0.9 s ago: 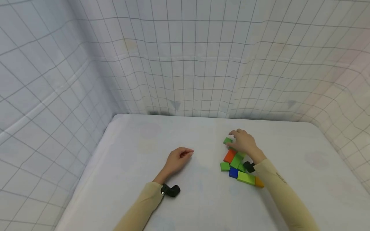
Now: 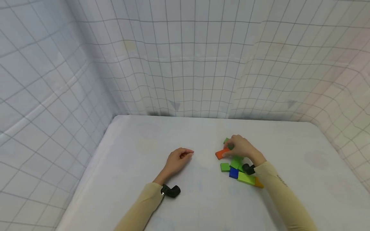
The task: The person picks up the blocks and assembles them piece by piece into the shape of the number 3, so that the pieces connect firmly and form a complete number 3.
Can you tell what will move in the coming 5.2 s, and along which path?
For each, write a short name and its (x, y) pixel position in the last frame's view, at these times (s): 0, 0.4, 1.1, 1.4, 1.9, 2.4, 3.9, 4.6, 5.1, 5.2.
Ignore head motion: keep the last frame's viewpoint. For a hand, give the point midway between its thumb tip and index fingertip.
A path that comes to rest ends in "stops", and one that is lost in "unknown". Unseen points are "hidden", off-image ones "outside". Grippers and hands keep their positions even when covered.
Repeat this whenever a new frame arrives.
orange rectangular block: (223, 153) (223, 153) (206, 155) (203, 156) (198, 156) stops
green square block: (225, 167) (225, 167) (225, 167) (225, 167) (225, 167) (225, 167) (216, 162) (213, 159) (211, 156) (210, 156)
right hand: (218, 153) (220, 152) (205, 155) (203, 156) (197, 156) (199, 155) (210, 162) (209, 159) (206, 156) (206, 156)

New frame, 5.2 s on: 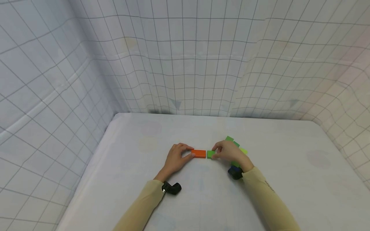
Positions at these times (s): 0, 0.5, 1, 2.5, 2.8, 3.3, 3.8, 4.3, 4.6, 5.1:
green square block: (230, 139) (230, 139) (230, 139) (222, 144) (219, 148) (217, 148) (214, 148) stops
right hand: (207, 154) (205, 154) (205, 154) (216, 145) (213, 148) (212, 149) (210, 149) (209, 149) (208, 152) (207, 152)

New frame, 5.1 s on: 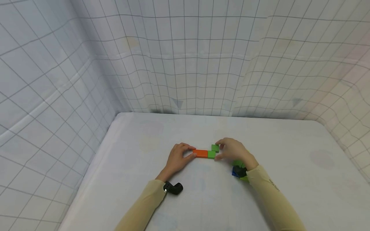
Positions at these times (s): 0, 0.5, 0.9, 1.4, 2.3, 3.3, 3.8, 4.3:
blue square block: (234, 173) (234, 173) (234, 173) (236, 173) (223, 168) (216, 163) stops
right hand: (209, 152) (209, 152) (217, 150) (232, 175) (219, 171) (211, 164) (212, 163) (214, 160)

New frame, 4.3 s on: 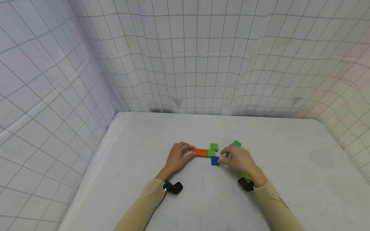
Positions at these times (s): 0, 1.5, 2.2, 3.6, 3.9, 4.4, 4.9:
dark green square block: (236, 143) (230, 147) (228, 162) (216, 171) stops
right hand: (214, 159) (227, 148) (224, 164) (212, 174) (212, 174) (213, 173) (239, 157)

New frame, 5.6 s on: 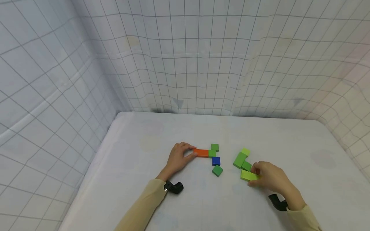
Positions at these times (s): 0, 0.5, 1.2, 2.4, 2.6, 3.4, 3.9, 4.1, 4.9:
lime green rectangular block: (249, 176) (236, 182) (225, 189) (201, 178) (201, 175) stops
right hand: (244, 180) (232, 186) (224, 194) (202, 179) (202, 178) (203, 176) (204, 176) (204, 176) (248, 175)

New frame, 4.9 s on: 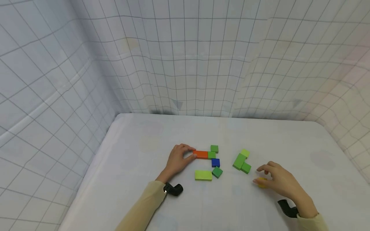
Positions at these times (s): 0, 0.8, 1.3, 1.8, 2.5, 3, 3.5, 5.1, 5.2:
yellow square block: (262, 183) (262, 182) (243, 182) (233, 188) (202, 197) (191, 190) (188, 184) (190, 176) (189, 174)
right hand: (248, 176) (254, 184) (237, 185) (228, 191) (198, 198) (188, 191) (184, 185) (185, 178) (185, 176)

